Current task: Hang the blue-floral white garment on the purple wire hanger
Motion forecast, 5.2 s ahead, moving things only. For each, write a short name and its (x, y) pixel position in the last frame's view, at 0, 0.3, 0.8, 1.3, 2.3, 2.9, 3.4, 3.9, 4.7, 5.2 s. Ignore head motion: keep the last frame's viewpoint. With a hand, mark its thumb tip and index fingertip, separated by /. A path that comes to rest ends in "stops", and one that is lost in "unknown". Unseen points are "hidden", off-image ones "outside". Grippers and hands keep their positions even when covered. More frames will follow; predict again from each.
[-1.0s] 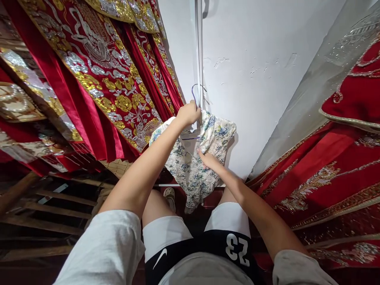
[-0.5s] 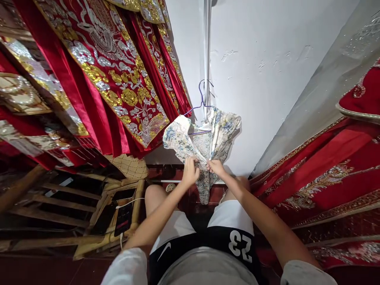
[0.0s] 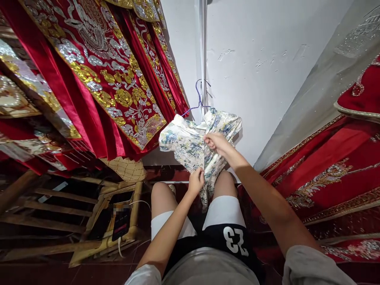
white blue-floral garment: (201, 150) (193, 149) (199, 155) (205, 153) (201, 173) (202, 160) (210, 152) (208, 149) (192, 174) (200, 155)
purple wire hanger: (201, 109) (201, 109) (201, 109) (201, 109) (201, 109) (201, 112) (200, 105) (181, 105) (211, 121) (204, 109)
left hand: (203, 172)/(203, 175) (199, 164)/(200, 164) (189, 119)/(189, 123) (174, 141)/(174, 149) (180, 177)/(170, 175) (174, 125)/(175, 123) (171, 113)/(168, 112) (179, 108)/(176, 114) (181, 119)/(190, 124) (181, 142)/(178, 138)
right hand: (203, 137)/(204, 140) (204, 119)/(203, 122) (198, 133)/(198, 139) (201, 166)/(204, 171) (213, 132)/(207, 130) (218, 138)/(212, 138) unknown

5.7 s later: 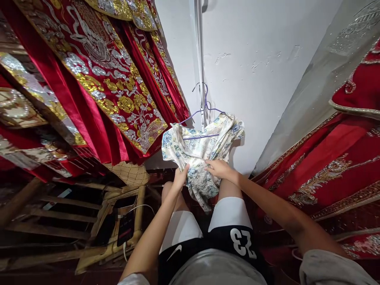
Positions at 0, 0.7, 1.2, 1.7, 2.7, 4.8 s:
white blue-floral garment: (202, 157) (207, 153) (207, 155) (203, 149) (209, 182) (223, 180)
purple wire hanger: (203, 116) (203, 116) (203, 116) (203, 116) (203, 116) (199, 127)
right hand: (205, 167)/(206, 166) (210, 133)/(207, 130) (206, 116)/(206, 111) (210, 148)/(207, 146) (212, 149)/(211, 146) unknown

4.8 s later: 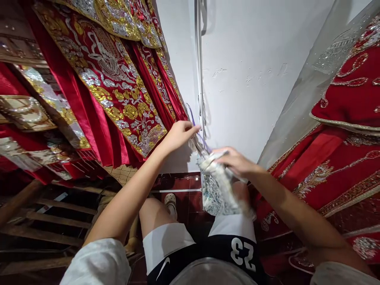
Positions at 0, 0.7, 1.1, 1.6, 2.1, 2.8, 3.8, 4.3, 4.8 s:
white blue-floral garment: (218, 184) (196, 167) (199, 162) (201, 159) (197, 156) (204, 157) (200, 160) (201, 153) (210, 165)
purple wire hanger: (197, 133) (176, 124) (197, 120) stops
left hand: (200, 127)/(194, 135) (175, 116)/(173, 114) (176, 138)/(162, 128) (189, 153)/(181, 147) (199, 175)/(198, 171) (200, 184)/(201, 182) (198, 141)/(197, 135) (160, 135)/(160, 144) (194, 153)/(196, 155)

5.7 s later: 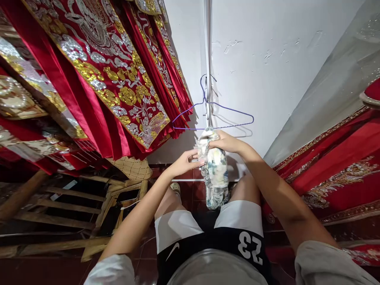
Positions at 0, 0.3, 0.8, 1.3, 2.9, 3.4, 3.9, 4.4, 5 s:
white blue-floral garment: (215, 168) (209, 162) (208, 157) (210, 161) (215, 141) (212, 201) (198, 152) (210, 154) (200, 148)
purple wire hanger: (205, 108) (205, 108) (205, 108) (208, 108) (199, 95) (202, 145) (227, 107) (216, 107) (214, 106)
left hand: (205, 163)/(208, 156) (186, 163)/(177, 168) (172, 129)/(172, 132) (177, 124)/(181, 119) (184, 107)/(184, 109) (211, 146)/(208, 145) (169, 116)/(184, 119) (192, 152)/(189, 150) (191, 163)/(189, 160)
right hand: (209, 146)/(205, 145) (220, 127)/(217, 127) (226, 135)/(224, 137) (229, 140)/(220, 138) unknown

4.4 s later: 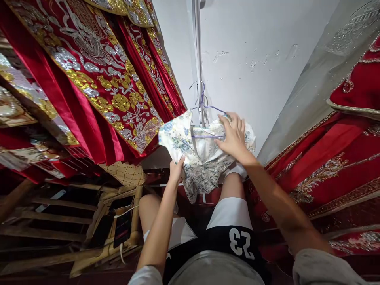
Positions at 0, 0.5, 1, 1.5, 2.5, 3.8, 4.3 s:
white blue-floral garment: (203, 157) (194, 152) (200, 148) (205, 147) (204, 148) (211, 176) (201, 164)
left hand: (186, 155)/(183, 154) (185, 166)/(183, 163) (201, 177)/(198, 171) (209, 176)/(207, 179) unknown
right hand: (216, 138)/(219, 117) (199, 164)/(199, 173) (201, 177)/(201, 182) (206, 116)/(205, 122) (205, 164)/(205, 169) (214, 149)/(210, 145) (221, 138)/(222, 141)

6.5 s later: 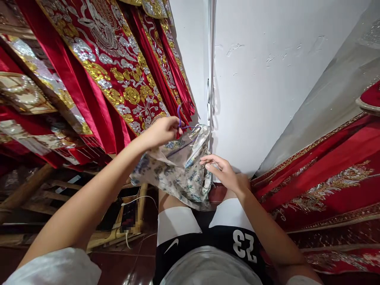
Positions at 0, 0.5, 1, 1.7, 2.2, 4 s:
white blue-floral garment: (181, 170) (203, 147) (216, 149) (203, 146) (208, 144) (212, 153)
purple wire hanger: (181, 131) (200, 97) (207, 107) stops
left hand: (181, 135)/(180, 134) (201, 83)/(200, 91) (209, 100)/(205, 107) (207, 172)/(207, 169) (210, 173)/(212, 173) (181, 155)/(184, 159)
right hand: (205, 166)/(199, 161) (212, 175)/(207, 176) (206, 149)/(205, 160) (208, 167)/(207, 178) (212, 162)/(211, 168) (214, 169)/(212, 176)

